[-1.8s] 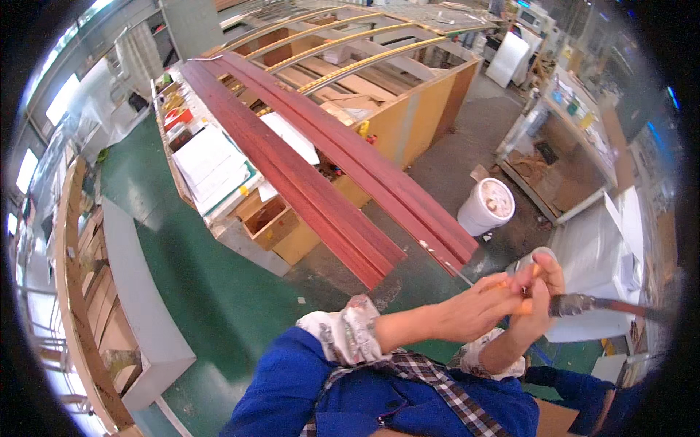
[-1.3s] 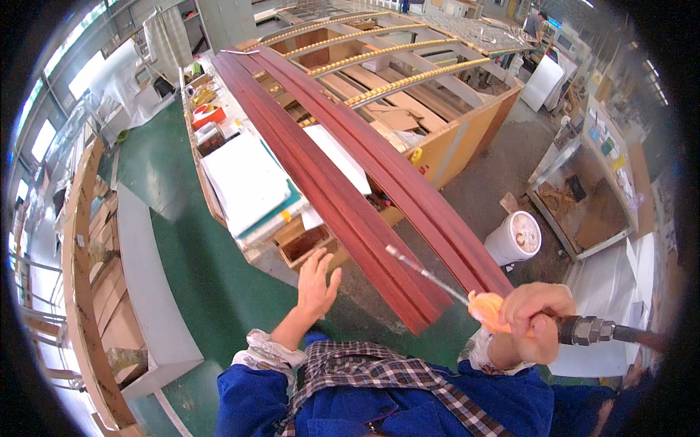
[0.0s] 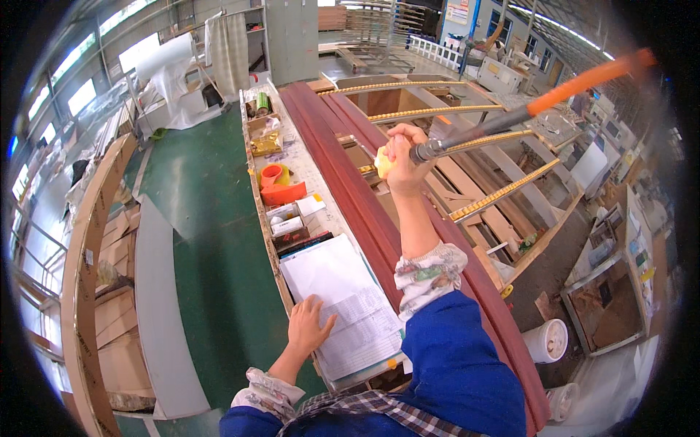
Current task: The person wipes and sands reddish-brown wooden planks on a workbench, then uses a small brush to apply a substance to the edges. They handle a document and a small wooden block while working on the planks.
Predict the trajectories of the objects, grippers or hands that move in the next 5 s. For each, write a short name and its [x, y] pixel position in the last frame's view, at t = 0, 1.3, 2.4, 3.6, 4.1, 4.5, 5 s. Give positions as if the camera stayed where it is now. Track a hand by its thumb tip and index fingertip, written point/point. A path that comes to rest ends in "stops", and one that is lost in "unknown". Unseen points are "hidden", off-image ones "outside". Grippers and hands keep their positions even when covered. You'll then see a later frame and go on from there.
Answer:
orange air blow gun with hose: [388, 161] outside hidden hidden hidden hidden hidden
left hand: [332, 317]/[319, 303] [330, 315]/[322, 301] [327, 315]/[317, 299] [319, 319]/[311, 308] stops

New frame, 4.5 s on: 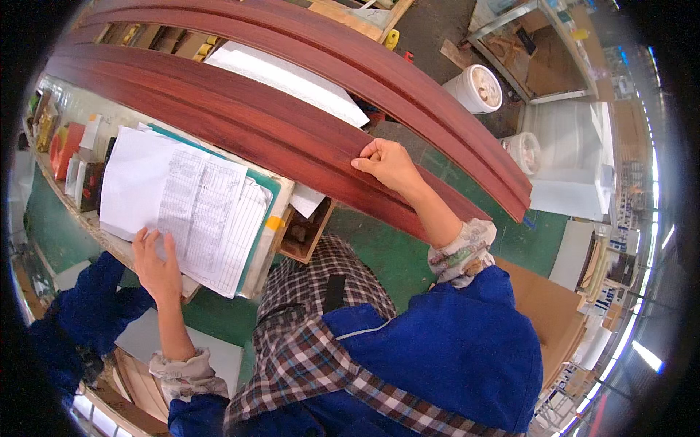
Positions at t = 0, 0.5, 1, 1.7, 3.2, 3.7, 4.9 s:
left hand: [166, 238]/[154, 233] [164, 240]/[153, 235] [163, 241]/[151, 237] [150, 239]/[134, 236] [154, 251]/[122, 265] stops
right hand: [353, 164]/[365, 160] [351, 166]/[364, 162] [352, 169]/[367, 167] [363, 161]/[372, 155] [345, 161]/[348, 156] [355, 166]/[360, 160] [360, 166]/[358, 165]

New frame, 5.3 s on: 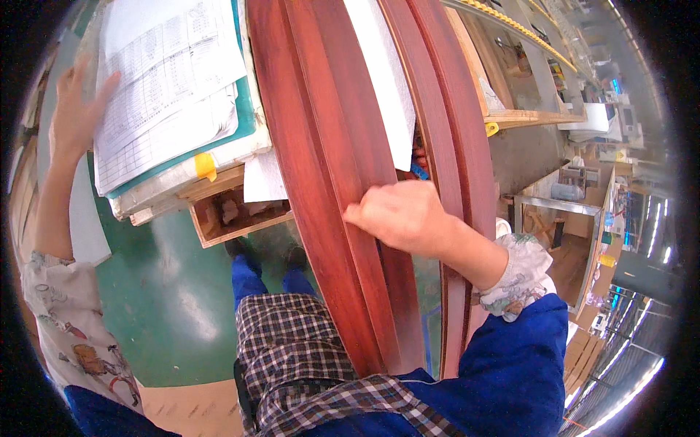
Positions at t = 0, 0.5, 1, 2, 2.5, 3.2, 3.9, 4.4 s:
right hand: [363, 209]/[361, 204] [360, 222]/[380, 199] [343, 177]/[401, 150] [347, 192]/[405, 169] [347, 166]/[405, 147] [347, 158]/[410, 138] [346, 185]/[415, 158] [361, 210]/[364, 170]

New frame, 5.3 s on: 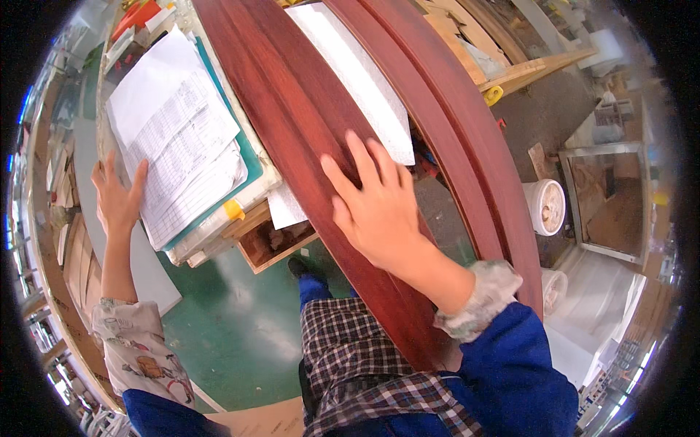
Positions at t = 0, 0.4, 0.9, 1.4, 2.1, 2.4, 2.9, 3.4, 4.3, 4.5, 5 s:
left hand: [140, 166]/[108, 152] [139, 166]/[107, 154] [141, 160]/[108, 149] [140, 163]/[107, 151] [141, 162]/[108, 149] [140, 161]/[107, 148] [141, 161]/[106, 147] [143, 161]/[110, 148] [139, 162]/[111, 151] [144, 159]/[114, 148] [147, 174]/[126, 153]
right hand: [351, 212]/[338, 173] [360, 225]/[344, 189] [350, 212]/[334, 175] [361, 153]/[357, 121] [361, 170]/[348, 162] [357, 163]/[343, 157] [375, 194]/[372, 186] [311, 240]/[322, 159] [309, 266]/[318, 167] [357, 360]/[349, 296] [182, 322]/[181, 314]

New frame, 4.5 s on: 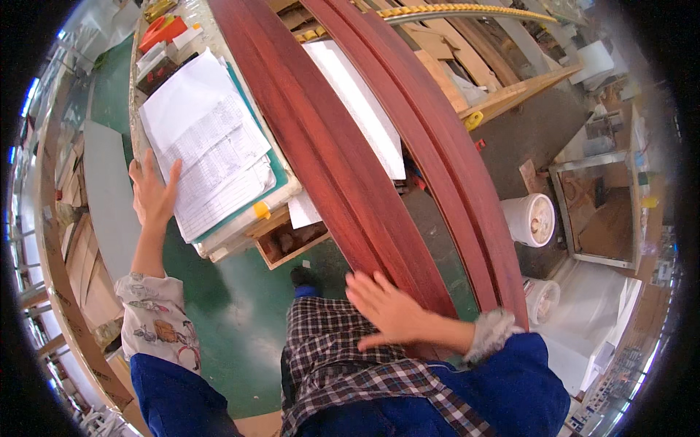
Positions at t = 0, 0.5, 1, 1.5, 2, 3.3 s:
left hand: [176, 164]/[147, 151] [184, 177]/[163, 157] [172, 215]/[171, 187] [139, 141]/[139, 124] [96, 98]/[107, 82] [229, 222]/[233, 208]
right hand: [357, 342]/[350, 286] [203, 307]/[203, 299] [134, 147]/[134, 135] [186, 21]/[185, 18] [127, 49]/[131, 48] [382, 262]/[385, 259]

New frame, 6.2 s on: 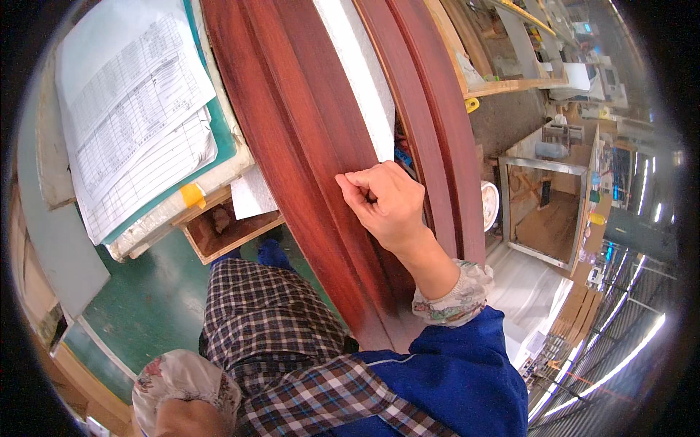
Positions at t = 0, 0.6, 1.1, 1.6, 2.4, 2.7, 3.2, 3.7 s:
small brown filler block: hidden hidden hidden [318, 281] [301, 284] [141, 180] [156, 185] [155, 189]
right hand: [343, 178]/[354, 180] [349, 188]/[346, 184] [346, 205]/[342, 200] [343, 278]/[339, 268] [351, 260]/[358, 253] [350, 193]/[355, 186] [352, 189]/[348, 175] [349, 187]/[357, 190]

